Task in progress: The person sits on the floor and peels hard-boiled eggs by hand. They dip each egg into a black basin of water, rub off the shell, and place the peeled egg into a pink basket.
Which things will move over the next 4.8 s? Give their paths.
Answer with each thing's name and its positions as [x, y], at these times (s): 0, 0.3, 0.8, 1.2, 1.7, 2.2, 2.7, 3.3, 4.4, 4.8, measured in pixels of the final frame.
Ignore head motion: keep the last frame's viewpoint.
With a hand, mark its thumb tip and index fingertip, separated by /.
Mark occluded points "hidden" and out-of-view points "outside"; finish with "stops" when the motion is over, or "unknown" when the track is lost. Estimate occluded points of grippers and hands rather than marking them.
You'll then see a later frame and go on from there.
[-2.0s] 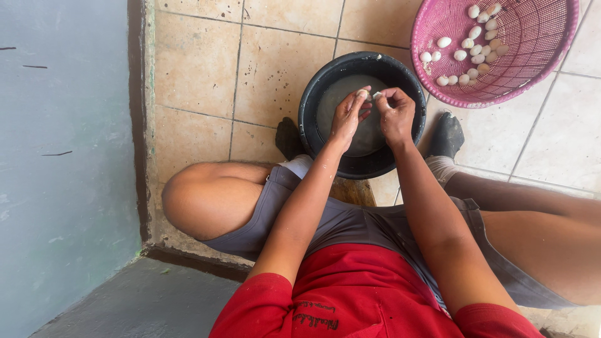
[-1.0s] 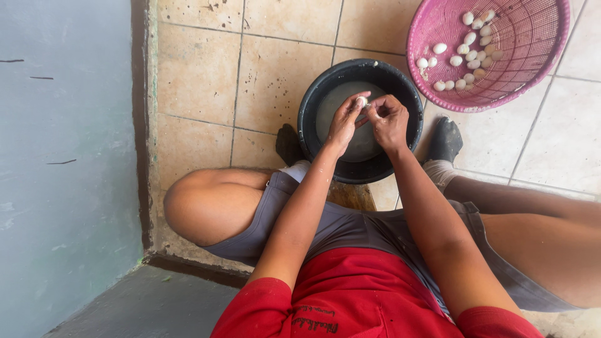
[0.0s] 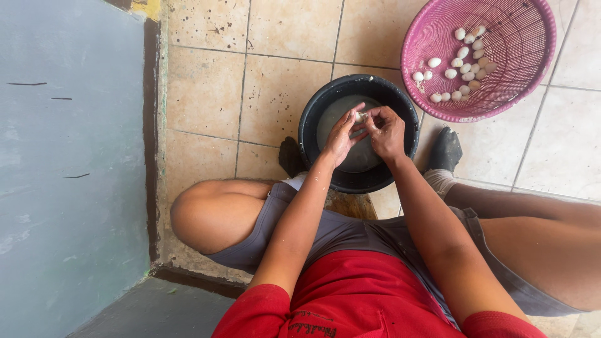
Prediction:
small hard-boiled egg: [359, 116] [361, 116] [359, 119] [347, 116] hidden hidden hidden [447, 54] stops
left hand: [354, 115]/[362, 108] [358, 119]/[362, 110] [358, 121]/[360, 109] [347, 116]/[347, 107] [344, 146]/[339, 146] [357, 124]/[361, 123] [378, 104]/[384, 99] [352, 128]/[353, 124] [360, 130]/[362, 131] [356, 122]/[354, 118]
right hand: [367, 117]/[368, 116] [379, 109]/[378, 113] [387, 108]/[386, 112] [393, 110]/[393, 113] [363, 161]/[364, 145] [358, 165]/[356, 158] [350, 159]/[351, 154] [364, 165]/[361, 161] [366, 135]/[361, 123] [359, 131]/[361, 120]

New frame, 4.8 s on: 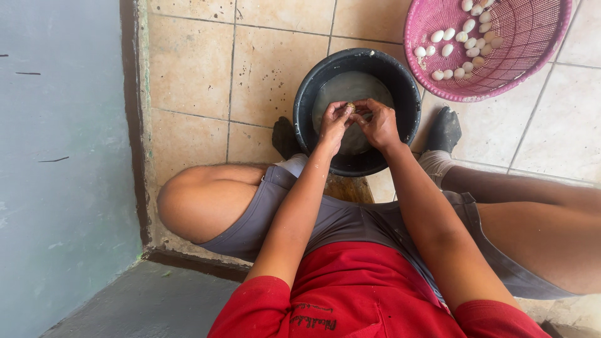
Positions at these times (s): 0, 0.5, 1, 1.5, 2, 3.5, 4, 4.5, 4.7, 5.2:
small hard-boiled egg: [349, 109] [352, 105] [354, 103] [357, 105] [355, 107] [354, 99] [352, 97] [351, 105] [351, 104] [329, 90]
left hand: [350, 107]/[349, 102] [351, 107]/[349, 101] [350, 104]/[352, 99] [351, 107]/[356, 101] [350, 103]/[358, 99] [345, 97]/[354, 93] [349, 100]/[352, 97] [343, 98]/[353, 99] [344, 102]/[349, 95] [324, 92]/[323, 83]
right hand: [353, 117]/[355, 105] [359, 109]/[360, 105] [361, 104]/[364, 101] [360, 105]/[364, 104] [369, 102]/[373, 100] [375, 93]/[370, 99] [354, 107]/[358, 106] [358, 102]/[362, 102] [359, 98]/[363, 99] [366, 100]/[367, 98]

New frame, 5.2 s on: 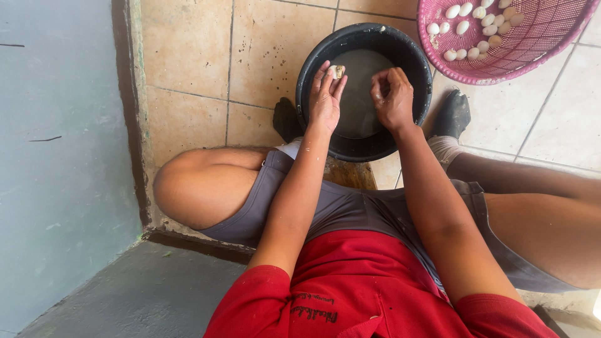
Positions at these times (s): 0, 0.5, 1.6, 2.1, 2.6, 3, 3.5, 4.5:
small hard-boiled egg: [335, 71] [361, 79] [362, 82] hidden hidden hidden [363, 100] hidden
left hand: [329, 73]/[329, 63] [356, 80]/[356, 68] [356, 76]/[371, 76] [358, 91]/[362, 95] [342, 109]/[343, 105] [349, 99]/[348, 101] [360, 83]/[368, 91] [362, 91]/[361, 94]
right hand: [375, 82]/[376, 81] [371, 76]/[372, 78] [369, 80]/[370, 77] [369, 101]/[376, 86] [366, 135]/[362, 122] [363, 133]/[362, 118] [360, 136]/[361, 133] [359, 98]/[365, 87]

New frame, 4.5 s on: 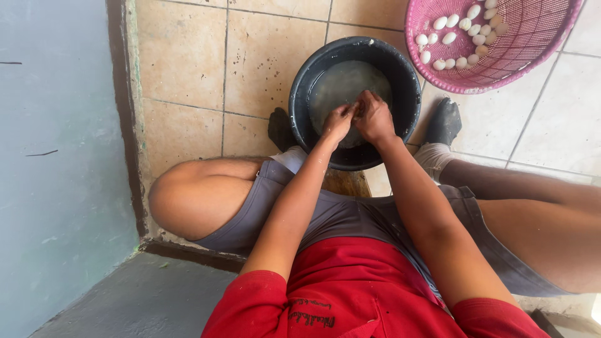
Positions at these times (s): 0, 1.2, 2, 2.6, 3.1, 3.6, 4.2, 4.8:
left hand: [356, 104]/[355, 107] [357, 97]/[360, 92] [354, 97]/[362, 89] [356, 94]/[359, 85] [357, 95]/[360, 87] [357, 95]/[361, 82] [355, 90]/[366, 86] [352, 92]/[357, 88]
right hand: [353, 111]/[359, 101] [365, 97]/[370, 94] [366, 94]/[366, 96] [364, 96]/[368, 94] [365, 94]/[369, 93] [369, 91]/[370, 92] [375, 88]/[369, 93] [374, 94]/[371, 96]

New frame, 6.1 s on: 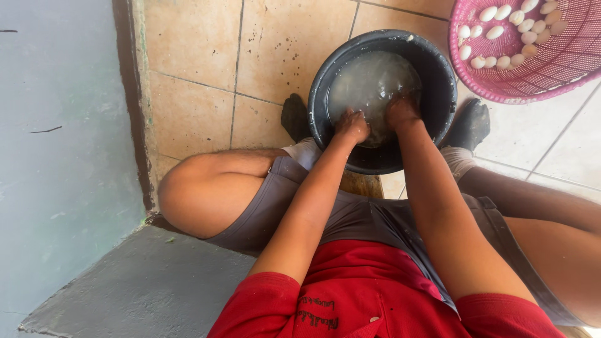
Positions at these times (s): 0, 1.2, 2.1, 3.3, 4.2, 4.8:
small hard-boiled egg: hidden [369, 86] [372, 83] [375, 85] [372, 82] [368, 102]
left hand: [369, 124]/[361, 114] [370, 86]/[371, 76] [369, 86]/[375, 75] [377, 90]/[382, 72] [373, 87]/[373, 69] [372, 99]/[375, 95]
right hand: [391, 108]/[400, 91] [371, 100]/[377, 86] [379, 93]/[381, 89] [388, 87]/[389, 88] [410, 81]/[408, 85] [390, 98]/[397, 89]

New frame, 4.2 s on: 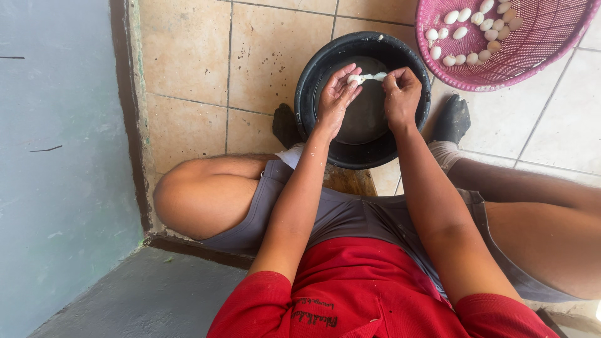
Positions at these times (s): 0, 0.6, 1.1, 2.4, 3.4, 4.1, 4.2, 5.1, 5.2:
small hard-boiled egg: [354, 80] [354, 103] hidden [443, 44] stops
left hand: [355, 84]/[354, 67] [358, 99]/[361, 96] [349, 114]/[348, 112] [350, 137]/[350, 129] [359, 93]/[363, 92] [357, 89]/[356, 82] [358, 90]/[358, 83] [359, 89]/[366, 81] [359, 88]/[367, 79]
right hand: [389, 76]/[388, 80] [374, 96]/[379, 87] [368, 132]/[372, 116] [360, 141]/[361, 140] [365, 101]/[359, 87] [364, 93]/[366, 88] [364, 93]/[369, 89] [368, 86]/[371, 87] [371, 85]/[372, 86]

